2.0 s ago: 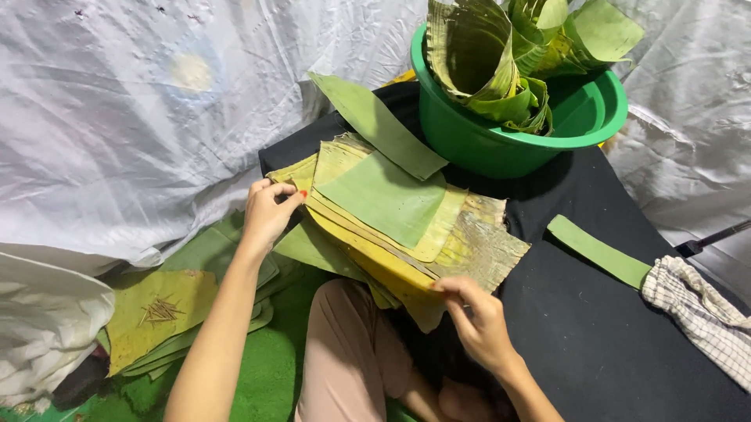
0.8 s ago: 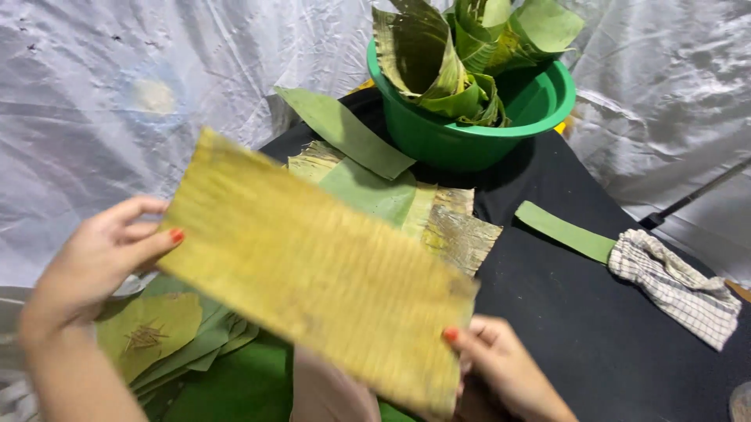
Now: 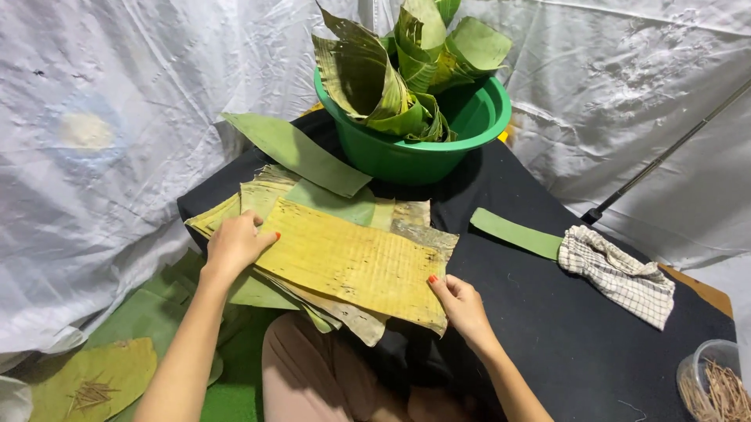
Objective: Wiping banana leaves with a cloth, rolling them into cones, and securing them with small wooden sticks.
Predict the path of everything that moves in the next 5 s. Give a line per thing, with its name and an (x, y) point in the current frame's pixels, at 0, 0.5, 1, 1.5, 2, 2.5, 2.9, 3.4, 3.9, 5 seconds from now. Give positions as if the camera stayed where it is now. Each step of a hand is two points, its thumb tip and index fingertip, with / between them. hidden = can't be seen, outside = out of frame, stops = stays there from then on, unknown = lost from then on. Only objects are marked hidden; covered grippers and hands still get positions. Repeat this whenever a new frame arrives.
yellow banana leaf sheet: (354, 263) (348, 234) (335, 226) stops
yellow-green banana leaf with grey end: (346, 314) (346, 314) (346, 314) (259, 299) (256, 280) (244, 285) (284, 331) (327, 230) (334, 241) (633, 378)
left hand: (280, 237)/(258, 227) (257, 211)/(249, 205) (220, 252)/(203, 240) (193, 241)/(178, 218) (187, 228)/(190, 220) (189, 228)/(193, 231) (190, 214)/(205, 236) (233, 237)/(233, 201) (254, 214)/(228, 210) (472, 274)/(459, 278)
right hand: (433, 279)/(435, 301) (437, 241)/(439, 246) (407, 308)/(413, 334) (372, 341)/(359, 311) (397, 293)/(388, 284) (432, 283)/(416, 276) (539, 320)/(511, 312) (461, 277)/(447, 274) (430, 259)/(446, 246) (668, 421)/(647, 407)

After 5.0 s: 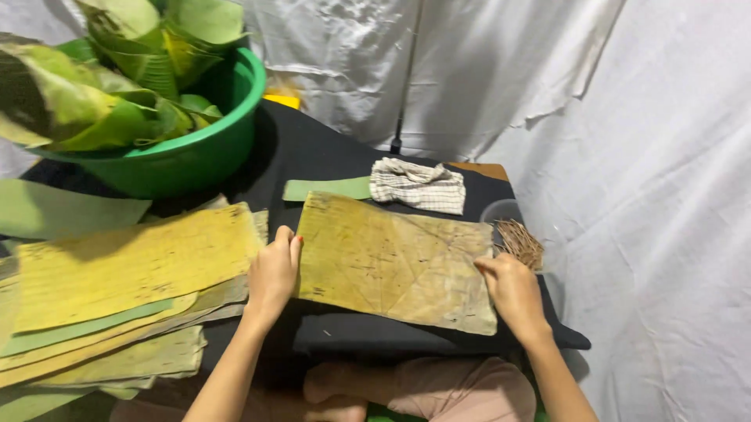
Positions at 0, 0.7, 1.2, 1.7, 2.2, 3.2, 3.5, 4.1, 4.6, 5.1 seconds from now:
yellow-green banana leaf with grey end: (397, 264) (366, 249) (353, 240) (353, 240) (353, 240) (353, 240) (353, 240) (353, 240) (364, 258) (357, 213)
white checkered cloth: (417, 185) (417, 185) (427, 125) (363, 249) (371, 257) (453, 275) (354, 260) (414, 162) (416, 181) (416, 181)
left hand: (298, 239)/(292, 248) (312, 263)/(313, 239) (311, 259)/(308, 235) (310, 262)/(310, 238) (312, 260)/(311, 237) (309, 263)/(308, 238) (308, 263)/(308, 239) (311, 262)/(296, 234) (313, 263)/(293, 232) (301, 219)/(309, 207)
right hand: (486, 271)/(472, 269) (411, 227)/(411, 211) (444, 143)/(441, 138) (330, 258)/(330, 232) (334, 256)/(343, 233) (419, 264)/(436, 243) (314, 262)/(326, 238) (422, 174)/(410, 144) (416, 254)/(417, 230) (450, 210)/(441, 200)

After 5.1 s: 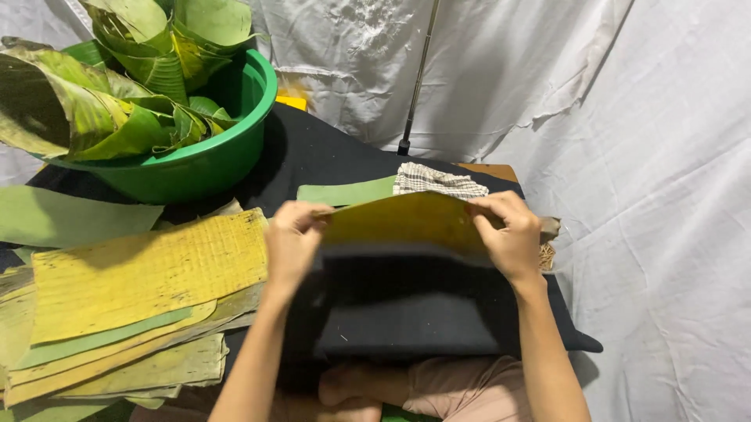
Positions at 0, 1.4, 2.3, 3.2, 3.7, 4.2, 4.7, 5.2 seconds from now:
yellow-green banana leaf with grey end: (405, 223) (382, 245) (382, 245) (382, 245) (410, 265) (427, 265) (410, 261) (405, 276)
white checkered cloth: (439, 184) (408, 160) (357, 263) (435, 181) (453, 194) stops
left hand: (323, 224)/(333, 213) (322, 269)/(318, 243) (322, 276)/(318, 259) (323, 271)/(311, 245) (329, 260)/(301, 234) (305, 249)/(310, 234) (311, 269)/(312, 255) (355, 279)/(336, 260)
right hand: (474, 215)/(466, 206) (418, 193)/(422, 196) (332, 278)/(345, 245) (431, 216)/(432, 193) (450, 284)/(451, 267) (493, 282)/(496, 262) (495, 305)/(471, 292) (425, 238)/(431, 224)

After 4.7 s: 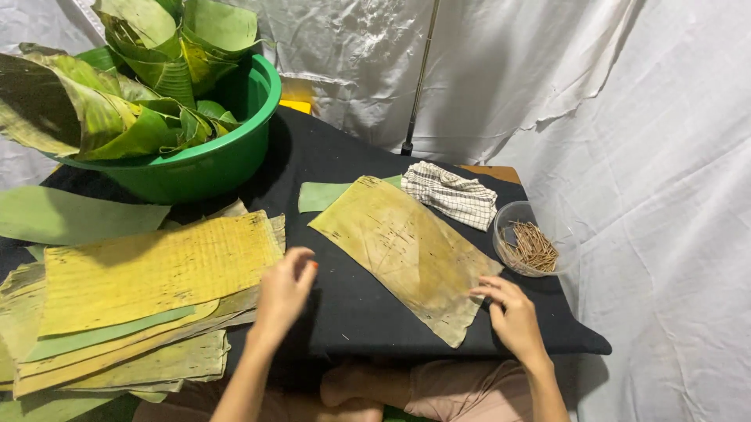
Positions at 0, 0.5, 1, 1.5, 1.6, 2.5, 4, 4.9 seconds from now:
yellow-green banana leaf with grey end: (405, 257) (400, 272) (404, 282) (401, 261) (390, 262) (400, 274) (387, 270) (388, 246)
left hand: (311, 268)/(313, 254) (355, 277)/(336, 259) (348, 248)/(338, 227) (361, 303)/(373, 274) (368, 375)/(381, 317) (313, 312)/(337, 295) (370, 275)/(369, 276) (380, 253)/(384, 267)
right hand: (495, 305)/(471, 291) (426, 238)/(432, 225) (449, 267)/(449, 258) (462, 262)/(458, 253) (456, 237)/(460, 231) (494, 301)/(518, 293) (402, 315)/(404, 254) (392, 307)/(410, 249)

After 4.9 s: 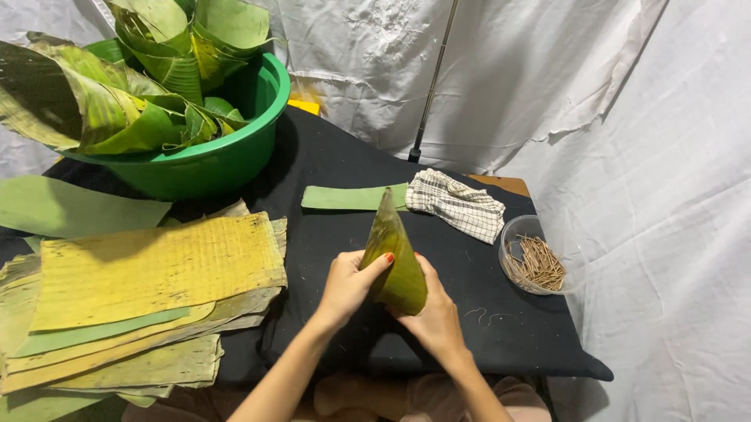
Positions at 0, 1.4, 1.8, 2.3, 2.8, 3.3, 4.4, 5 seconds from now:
yellow-green banana leaf with grey end: (394, 260) (414, 256) (416, 255) (454, 239) (488, 245) stops
left hand: (385, 260)/(388, 274) (403, 268)/(402, 264) (399, 266)/(404, 254) (440, 241)/(445, 223) (478, 249)/(480, 238) stops
right hand: (394, 315)/(416, 257) (418, 307)/(436, 275) (425, 306)/(442, 262) (476, 303)/(484, 272) (574, 271)/(567, 262) (535, 272)/(534, 278) (539, 265)/(537, 272) (534, 267)/(536, 270)

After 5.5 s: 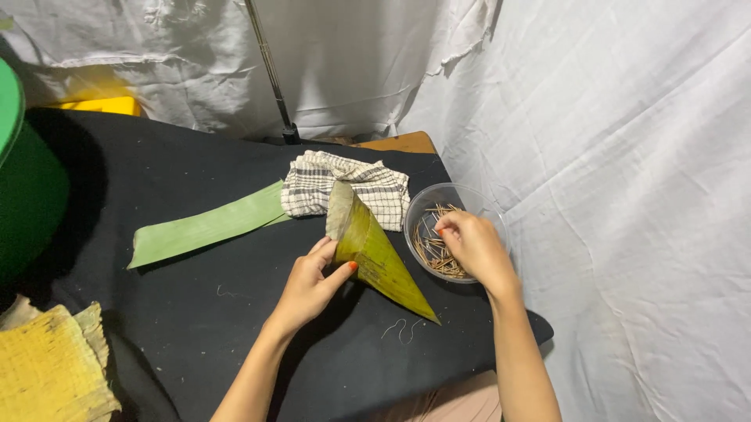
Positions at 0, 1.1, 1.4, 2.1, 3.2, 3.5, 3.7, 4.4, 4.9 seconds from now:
yellow-green banana leaf with grey end: (372, 250) (367, 256) (300, 280) (222, 311) (215, 309) (219, 306) (227, 313) stops
small wooden stick: hidden (431, 219) (339, 273) (236, 318) (207, 340) (215, 334) (227, 324) (243, 313) (245, 310)
left hand: (352, 267)/(358, 253) (348, 268)/(353, 256) (280, 290)/(281, 279) (228, 326)/(222, 314) (242, 325)/(237, 310) (243, 324)/(234, 321) (234, 327)/(232, 316) (227, 333)/(216, 332) (223, 334)/(186, 349)
right hand: (446, 237)/(437, 233) (436, 222)/(431, 221) (343, 273)/(348, 262) (243, 321)/(249, 321) (214, 335)/(219, 353) (222, 332)/(224, 343) (244, 316)/(235, 318) (249, 307)/(246, 310) (249, 304)/(247, 307)

